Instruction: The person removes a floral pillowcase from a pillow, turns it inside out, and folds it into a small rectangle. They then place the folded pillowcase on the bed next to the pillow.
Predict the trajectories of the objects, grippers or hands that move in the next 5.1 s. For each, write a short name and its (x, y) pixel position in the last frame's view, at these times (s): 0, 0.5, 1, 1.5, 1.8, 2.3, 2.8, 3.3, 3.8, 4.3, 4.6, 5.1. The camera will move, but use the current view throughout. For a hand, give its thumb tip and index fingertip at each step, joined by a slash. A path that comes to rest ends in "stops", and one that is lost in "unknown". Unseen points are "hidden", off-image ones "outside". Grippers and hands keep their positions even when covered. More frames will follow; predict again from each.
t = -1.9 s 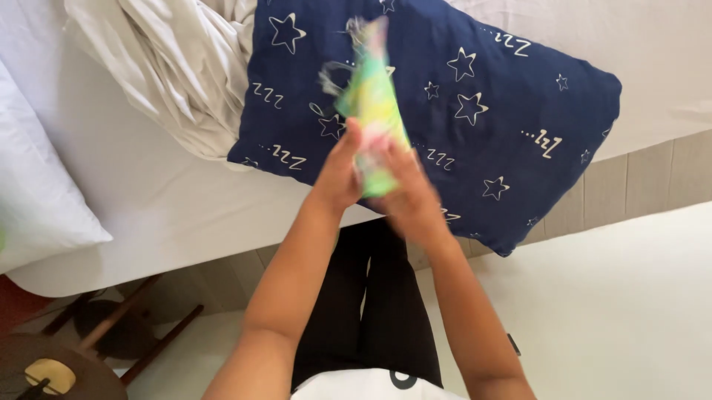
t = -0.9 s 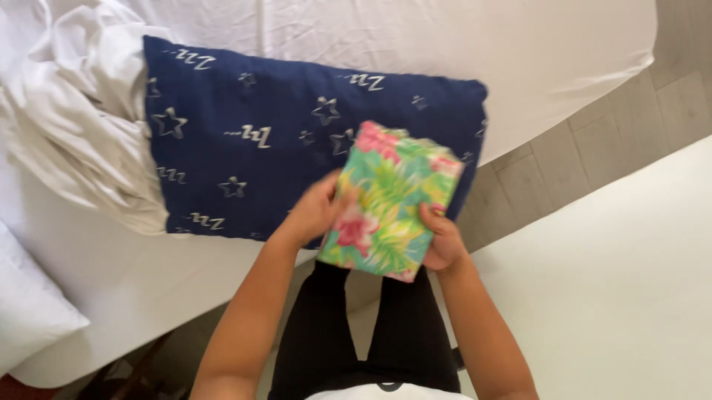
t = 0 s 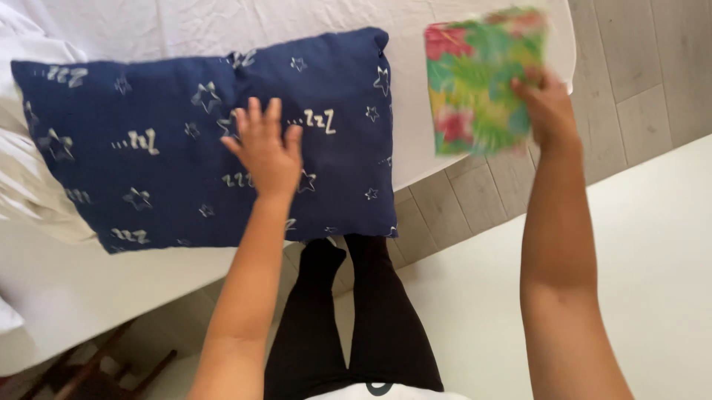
folded floral pillowcase: (485, 84) (466, 12) stops
navy star-print pillow: (222, 144) (233, 159) (245, 150) (248, 152) (257, 145) (258, 63) (283, 75) (272, 84) (283, 86) (286, 84) (297, 92) (293, 89)
left hand: (290, 125)/(275, 105) (283, 170)/(277, 139) (320, 153)/(318, 125) (86, 109)/(43, 99) (96, 119)/(107, 125) (47, 162)/(61, 141) (365, 121)/(356, 88) (151, 73)/(128, 49) (188, 39)/(153, 15) (255, 4)/outside (132, 10)/outside (259, 99)/(247, 71)
right hand: (512, 85)/(523, 65) (366, 174)/(371, 149) (314, 147)/(316, 117) (330, 137)/(361, 115) (353, 133)/(373, 116) (443, 130)/(446, 99) (426, 107)/(436, 105) (326, 93)/(336, 69) (387, 36)/(419, 1) (390, 28)/outside (390, 29)/outside (398, 30)/outside

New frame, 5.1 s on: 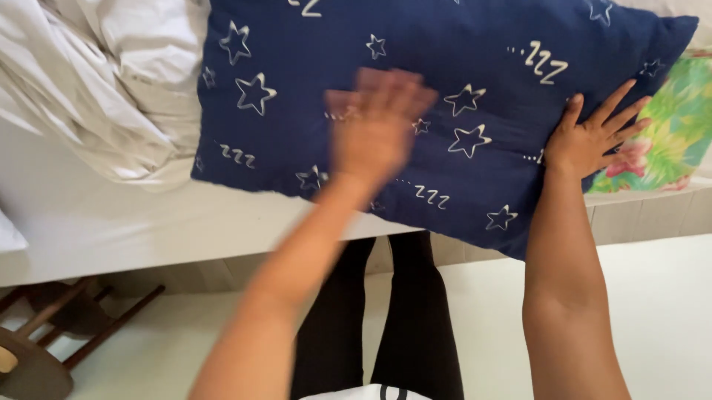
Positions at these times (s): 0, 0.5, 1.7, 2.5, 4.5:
navy star-print pillow: (423, 109) (420, 113) (419, 107) (418, 108) (410, 98)
left hand: (406, 124)/(410, 88) (256, 108)/(246, 75) (354, 133)/(319, 99) (328, 18)/outside outside
right hand: (576, 100)/(631, 87) (313, 159)/(311, 122) (495, 164)/(553, 158) (375, 145)/(385, 111) (506, 36)/(580, 2)

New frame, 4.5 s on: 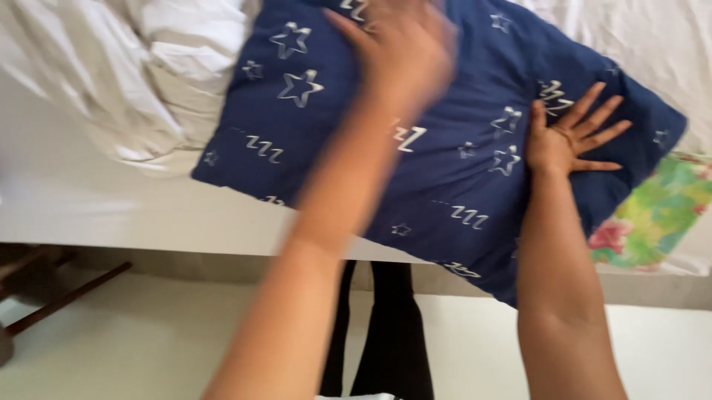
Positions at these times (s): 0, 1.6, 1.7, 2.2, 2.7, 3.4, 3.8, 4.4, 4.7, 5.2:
navy star-print pillow: (434, 139) (449, 131) (456, 135) (458, 142) (455, 138) (451, 142) (484, 163) (440, 158) (451, 149) (437, 155)
left hand: (443, 23)/outside (484, 236)/(508, 217) (548, 237)/(581, 215) (671, 180)/(664, 161) (409, 52)/(396, 6) (307, 70)/(281, 32) (284, 10)/(306, 27) (245, 108)/(248, 93) (504, 281)/(512, 234) (349, 74)/(341, 35)
right hand: (531, 101)/(601, 87) (482, 237)/(534, 230) (483, 238)/(535, 233) (483, 235)/(531, 222) (482, 231)/(530, 221) (516, 234)/(556, 230) (648, 251)/(653, 235) (558, 297)/(546, 276) (542, 262)/(540, 265) (551, 271)/(580, 266)

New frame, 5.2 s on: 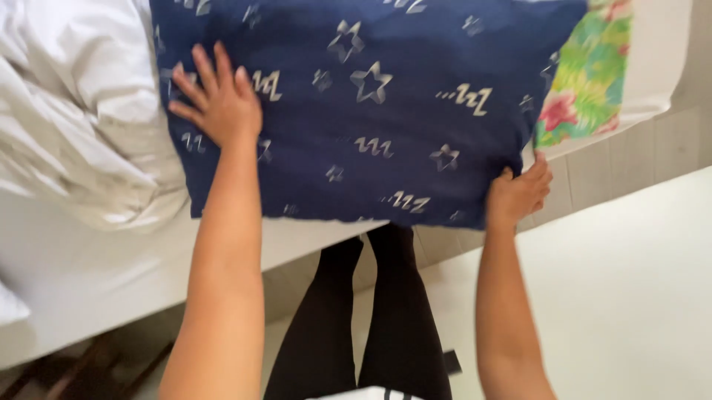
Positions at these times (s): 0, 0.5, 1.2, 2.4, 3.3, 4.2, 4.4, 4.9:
folded floral pillowcase: (587, 76) (587, 76) (587, 76) (587, 76) (587, 76) (612, 228) (631, 291) outside
navy star-print pillow: (356, 106) (355, 95) (363, 110) (367, 110) (367, 110) (369, 159) (372, 184) (643, 252)
left hand: (248, 69)/(227, 39) (245, 74)/(223, 44) (420, 52)/(427, 17) (295, 152)/(265, 132) (382, 154)/(361, 123) (417, 153)/(399, 106) (425, 200)/(411, 151) outside
right hand: (510, 167)/(534, 151) (408, 69)/(429, 30) (488, 67)/(527, 42) (456, 170)/(485, 151) (563, 136)/(568, 134) (613, 274)/(610, 233) (635, 343)/(631, 285) outside

